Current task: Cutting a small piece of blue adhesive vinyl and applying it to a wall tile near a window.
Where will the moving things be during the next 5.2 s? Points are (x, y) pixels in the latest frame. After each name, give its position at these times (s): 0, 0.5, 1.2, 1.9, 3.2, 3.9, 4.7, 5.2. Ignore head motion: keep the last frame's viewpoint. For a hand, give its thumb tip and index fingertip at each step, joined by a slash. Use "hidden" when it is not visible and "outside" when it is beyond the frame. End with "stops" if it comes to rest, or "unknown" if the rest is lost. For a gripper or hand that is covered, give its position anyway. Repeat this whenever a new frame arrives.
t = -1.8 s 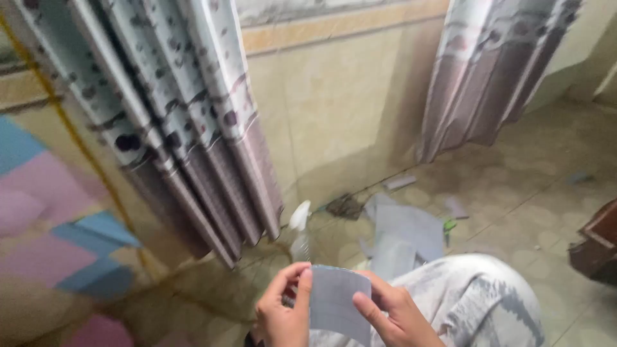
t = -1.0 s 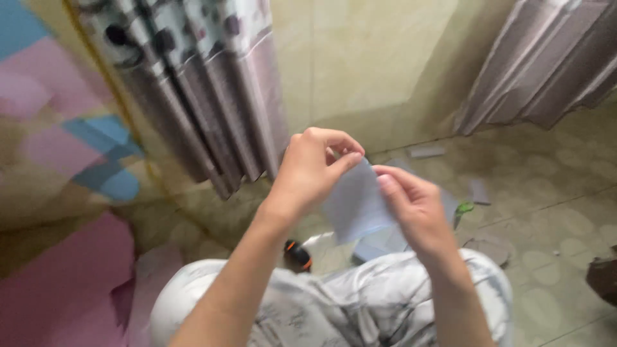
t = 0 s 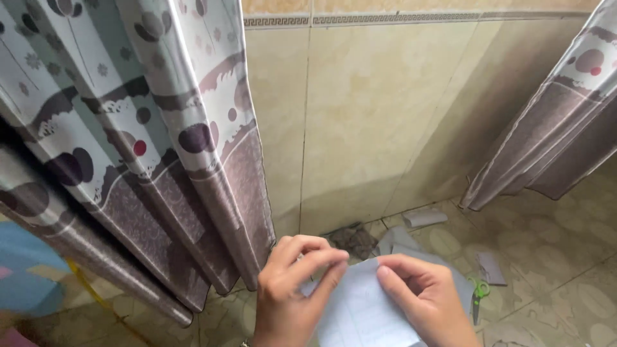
small square of blue adhesive vinyl with backing paper: (362, 308) (413, 304) (391, 321) (385, 277) (403, 288) (402, 287) (413, 276) (378, 282)
left hand: (344, 268)/(343, 261) (357, 265)/(366, 248) (370, 288)/(371, 279) (348, 273)/(348, 263) (363, 287)/(363, 286) (365, 292)/(367, 289) (374, 307)/(374, 303) (358, 286)/(359, 286)
right hand: (383, 279)/(373, 271) (438, 276)/(431, 260) (416, 299)/(410, 283) (419, 267)/(413, 259) (418, 267)/(418, 255) (416, 266)/(419, 253) (432, 263)/(439, 244) (391, 287)/(398, 247)

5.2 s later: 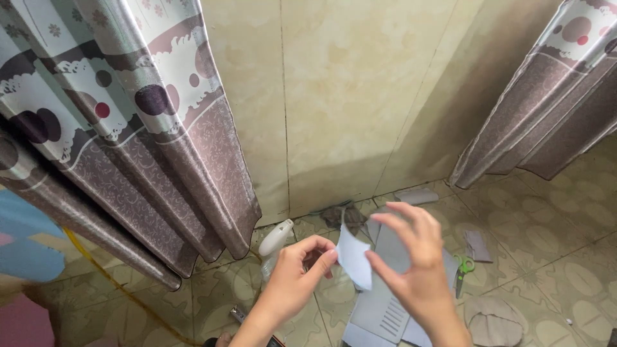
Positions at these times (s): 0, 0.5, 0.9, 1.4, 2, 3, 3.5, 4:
small square of blue adhesive vinyl with backing paper: (354, 254) (374, 294) (378, 298) (378, 295) (365, 300) (364, 302) (374, 291) (378, 291)
left hand: (335, 258)/(337, 259) (340, 266)/(346, 269) (344, 268)/(348, 274) (344, 271)/(348, 277) (342, 270)/(346, 281) (338, 274)/(339, 284) (335, 276)/(336, 287) (337, 280)/(340, 290)
right hand: (366, 259)/(372, 220) (357, 271)/(356, 257) (357, 274)/(355, 261) (357, 269)/(358, 257) (350, 279)/(352, 267) (360, 264)/(356, 252) (369, 254)/(368, 232) (377, 252)/(376, 233)

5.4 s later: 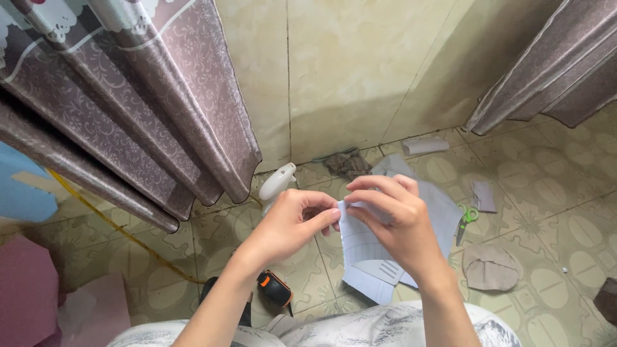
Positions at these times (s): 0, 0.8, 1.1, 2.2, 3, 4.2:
small square of blue adhesive vinyl with backing paper: (368, 236) (363, 234) (363, 232) (360, 245) (352, 244) (371, 245)
left hand: (336, 215)/(343, 221) (331, 217)/(339, 222) (332, 217)/(339, 223) (331, 216)/(335, 226) (334, 215)/(329, 230) (340, 236)/(341, 239)
right hand: (348, 207)/(347, 202) (345, 210)/(343, 208) (346, 209)/(345, 209) (344, 212)/(344, 220) (343, 216)/(345, 222) (361, 206)/(361, 205)

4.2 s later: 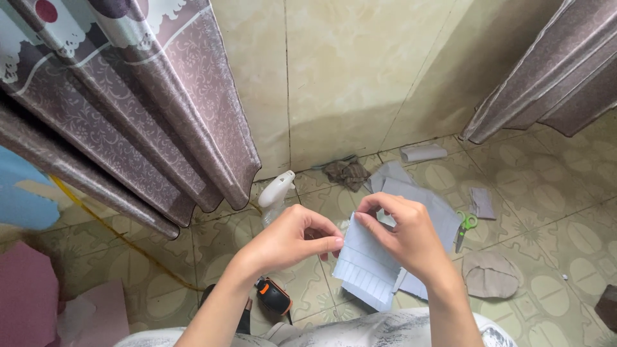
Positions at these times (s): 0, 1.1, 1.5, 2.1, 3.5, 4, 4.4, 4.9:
small square of blue adhesive vinyl with backing paper: (371, 254) (373, 252) (353, 261) (357, 261) (354, 268) (359, 263) (365, 261) (366, 251)
left hand: (340, 245)/(342, 248) (337, 242)/(337, 249) (326, 233)/(330, 241) (330, 232)/(329, 238) (328, 239)/(326, 250) (327, 232)/(327, 243) (323, 233)/(325, 244) (328, 229)/(330, 232)
right hand: (361, 216)/(361, 214) (360, 221)/(360, 210) (341, 245)/(343, 226) (348, 239)/(344, 229) (343, 246)/(341, 236) (352, 235)/(349, 227) (357, 234)/(353, 225) (356, 222)/(353, 215)

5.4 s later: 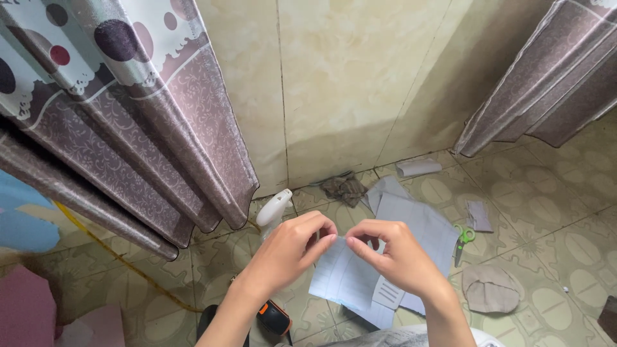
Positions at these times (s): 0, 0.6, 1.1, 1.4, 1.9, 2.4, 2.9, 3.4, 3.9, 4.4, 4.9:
small square of blue adhesive vinyl with backing paper: (347, 275) (347, 279) (346, 277) (345, 275) (347, 276) (347, 278) (322, 269) (327, 273) (328, 273) (330, 274) (332, 275)
left hand: (330, 242)/(328, 240) (334, 237)/(337, 228) (332, 238)/(332, 232) (332, 238)/(334, 229) (335, 238)/(336, 227) (333, 231)/(333, 227) (333, 235)/(336, 231) (340, 238)/(340, 232) (339, 239)/(338, 233) (337, 237)/(340, 232) (343, 241)/(349, 215)
right hand: (349, 243)/(346, 247) (352, 241)/(348, 244) (351, 243)/(344, 242) (352, 237)/(346, 240) (356, 235)/(350, 237) (354, 236)/(347, 241) (346, 234)/(342, 248) (349, 235)/(345, 247) (350, 236)/(344, 247) (348, 234)/(344, 249) (353, 228)/(341, 234)

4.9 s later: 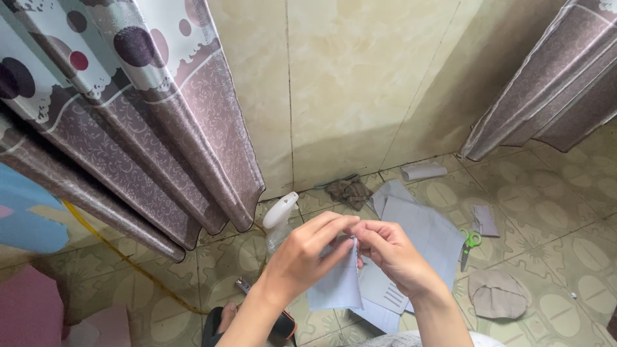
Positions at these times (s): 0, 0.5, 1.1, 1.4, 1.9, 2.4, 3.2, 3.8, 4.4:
small square of blue adhesive vinyl with backing paper: (336, 279) (336, 276) (342, 275) (342, 278) (341, 279) (347, 280) (348, 282) (352, 285) (354, 283)
left hand: (348, 244)/(354, 218) (346, 244)/(345, 237) (354, 248)/(353, 235) (348, 245)/(353, 235) (358, 252)/(353, 242) (348, 242)/(352, 236) (343, 236)/(344, 232) (347, 241)/(343, 237) (350, 248)/(345, 235)
right hand: (358, 231)/(345, 238) (357, 235)/(353, 248) (359, 235)/(358, 245) (358, 236)/(357, 245) (359, 232)/(355, 242) (356, 236)/(355, 244) (358, 251)/(356, 240) (358, 248)/(357, 241) (356, 245)/(355, 242)

